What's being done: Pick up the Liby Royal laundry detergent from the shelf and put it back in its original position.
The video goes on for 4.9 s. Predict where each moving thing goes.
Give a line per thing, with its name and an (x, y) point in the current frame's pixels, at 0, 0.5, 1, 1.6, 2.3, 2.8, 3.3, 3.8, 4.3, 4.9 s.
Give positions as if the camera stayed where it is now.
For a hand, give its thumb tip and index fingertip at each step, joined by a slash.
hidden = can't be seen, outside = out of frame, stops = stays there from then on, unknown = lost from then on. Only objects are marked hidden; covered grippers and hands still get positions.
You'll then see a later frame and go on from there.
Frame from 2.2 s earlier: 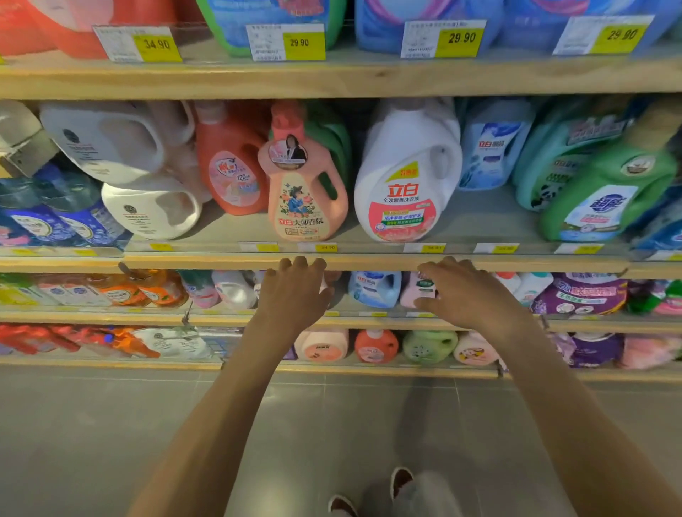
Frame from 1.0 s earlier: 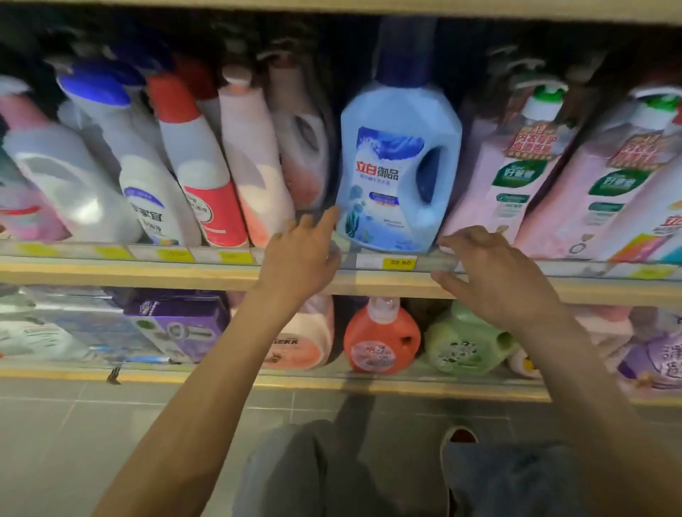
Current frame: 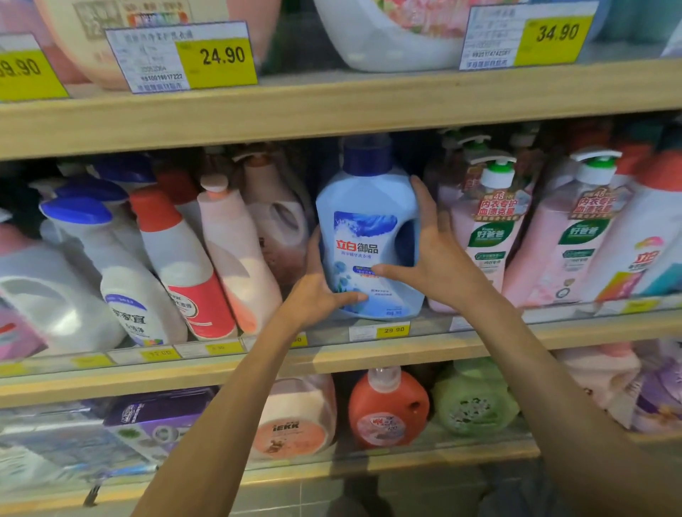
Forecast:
light blue Liby Royal detergent bottle: (369, 237) (373, 236) (383, 254) (418, 300) (415, 494) outside hidden hidden hidden hidden
left hand: (366, 300)/(323, 228) (372, 311)/(330, 248) (370, 320)/(334, 261) (377, 387)/(345, 289) outside/(349, 457) outside/(357, 494) unknown
right hand: (374, 271)/(415, 177) (378, 275)/(422, 183) (386, 304)/(429, 207) (411, 357)/(493, 233) (417, 502)/(466, 396) outside/(528, 394) unknown

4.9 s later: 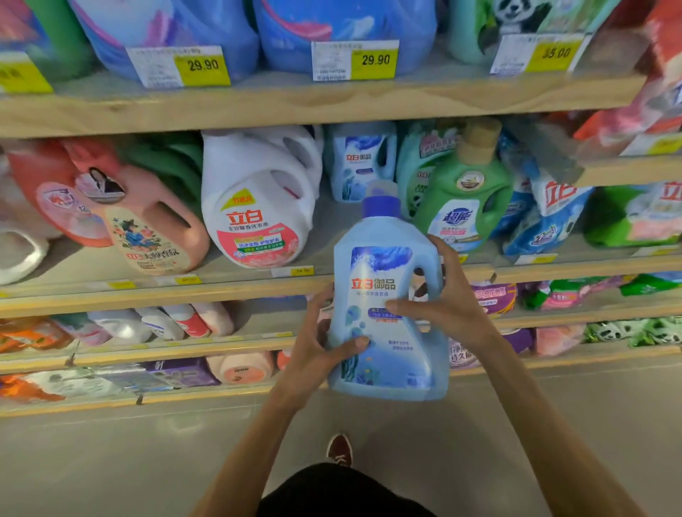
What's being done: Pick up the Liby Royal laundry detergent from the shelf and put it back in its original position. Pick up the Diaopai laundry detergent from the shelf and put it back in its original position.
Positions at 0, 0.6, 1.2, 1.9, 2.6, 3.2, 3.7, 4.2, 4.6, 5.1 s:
light blue Liby Royal detergent bottle: (388, 301) (381, 215) (367, 190) (373, 210) stops
left hand: (367, 343)/(342, 291) (370, 250)/(340, 205) (354, 226)/(329, 171) (363, 247)/(338, 195) (349, 259)/(335, 219) (315, 316)/(313, 292) (303, 414)/(303, 379) (252, 487)/(252, 447) (212, 465)/(216, 431) (203, 424)/(211, 394)
right hand: (389, 305)/(420, 239) (388, 220)/(403, 162) (369, 188)/(391, 140) (379, 229)/(407, 168) (382, 229)/(417, 180) (407, 329)/(418, 299) (402, 432)/(411, 386) (348, 497)/(358, 440) (285, 471)/(302, 424) (267, 443)/(284, 407)

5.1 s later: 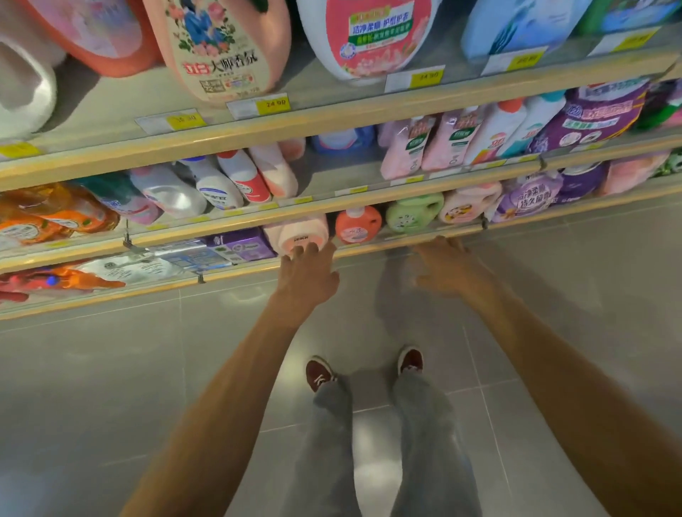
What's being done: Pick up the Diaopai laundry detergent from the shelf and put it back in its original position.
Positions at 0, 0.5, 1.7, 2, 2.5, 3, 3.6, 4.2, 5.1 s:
coral red Diaopai detergent bottle: (358, 223) (358, 223) (357, 217) (358, 220) (366, 232) (377, 260) (371, 268) (358, 281) (287, 234)
left hand: (335, 273)/(330, 246) (343, 261)/(338, 245) (353, 237)/(339, 214) (354, 239)/(340, 218) (362, 250)/(348, 231) (367, 262)/(359, 248) (360, 268)/(352, 251) (342, 282)/(331, 261) (245, 242)/(202, 197)
right hand: (413, 283)/(416, 250) (392, 264)/(395, 243) (360, 236)/(372, 202) (361, 236)/(372, 208) (373, 249)/(383, 218) (382, 265)/(388, 235) (377, 272)/(384, 243) (365, 286)/(376, 247) (302, 240)/(296, 131)

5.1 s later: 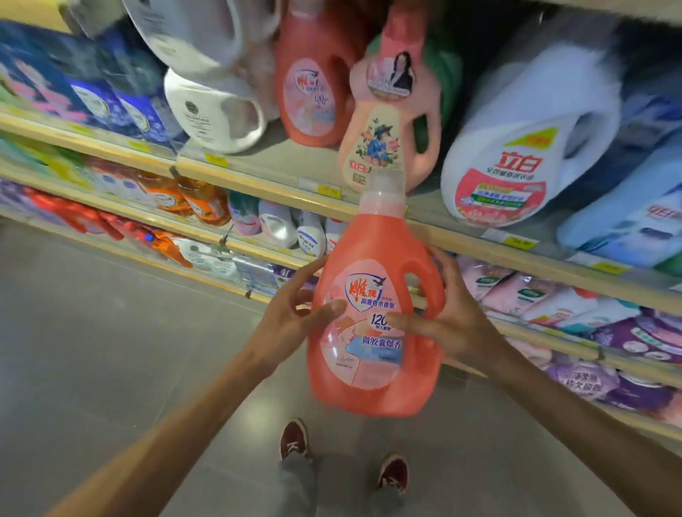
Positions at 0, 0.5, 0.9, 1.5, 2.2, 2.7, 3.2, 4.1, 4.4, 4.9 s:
coral red Diaopai detergent bottle: (375, 311) (318, 275) (269, 253) (278, 176) (284, 121) (294, 106) (289, 115) stops
left hand: (345, 302)/(330, 257) (270, 268)/(260, 215) (221, 258)/(209, 192) (244, 179)/(229, 123) (254, 126)/(244, 75) (263, 113)/(249, 64) (263, 123)/(252, 87) (239, 125)/(245, 90) (232, 134)/(240, 110) (254, 137)/(264, 113)
right hand: (386, 321)/(415, 247) (314, 287)/(362, 189) (257, 267)/(307, 163) (265, 178)/(313, 98) (272, 128)/(325, 73) (288, 127)/(343, 78) (282, 135)/(328, 96) (303, 155)/(326, 115) (310, 166)/(334, 136) (344, 173)/(371, 128)

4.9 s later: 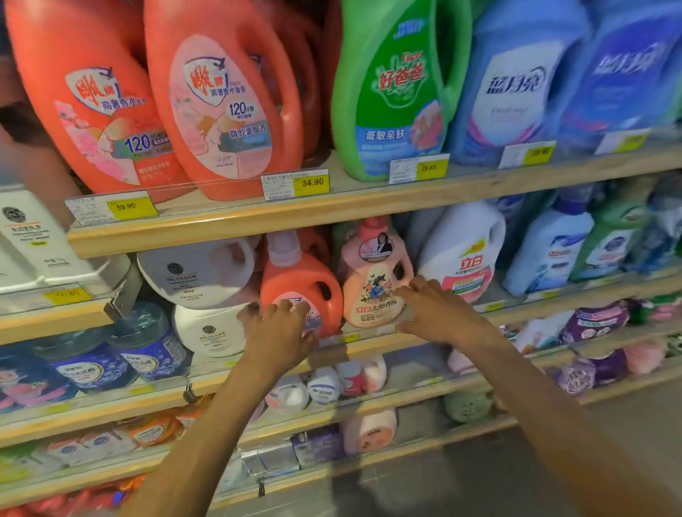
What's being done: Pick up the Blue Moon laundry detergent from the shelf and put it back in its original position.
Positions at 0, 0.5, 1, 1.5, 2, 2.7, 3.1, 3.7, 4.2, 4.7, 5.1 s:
large blue Blue Moon detergent bottle: (627, 66) (627, 66) (627, 66) (627, 66) (627, 66) (636, 63) (631, 62) (632, 62) (635, 63) (649, 60) (655, 61)
left hand: (313, 331)/(304, 308) (425, 328)/(407, 295) (529, 285)/(507, 249) (585, 189)/(561, 157) (635, 118)/(620, 92) (613, 123)/(587, 99) (626, 114)/(574, 84) (613, 115)/(584, 93) (615, 117)/(574, 55) (646, 101)/(590, 48) (635, 100)/(608, 46)
right hand: (398, 325)/(393, 286) (510, 325)/(499, 281) (618, 289)/(608, 245) (670, 197)/(660, 151) outside (678, 39)/outside (663, 35)/outside (673, 35)/outside outside outside outside

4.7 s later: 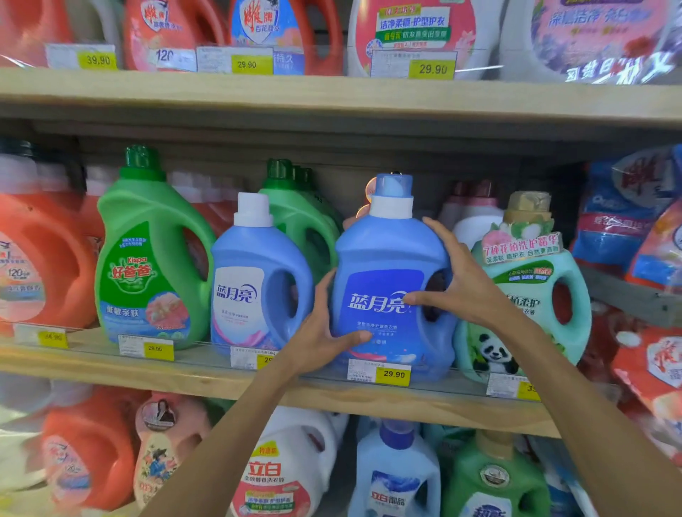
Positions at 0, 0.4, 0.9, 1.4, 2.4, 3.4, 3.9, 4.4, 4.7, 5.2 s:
large blue Blue Moon detergent bottle: (392, 293) (394, 296) (386, 279) (375, 342) outside hidden outside outside outside outside
left hand: (374, 334)/(338, 272) (369, 330)/(338, 274) (369, 334)/(329, 260) (317, 384)/(280, 305) outside unknown
right hand: (403, 298)/(424, 218) (406, 302)/(442, 230) (405, 308)/(445, 221) (394, 330)/(444, 243) outside unknown

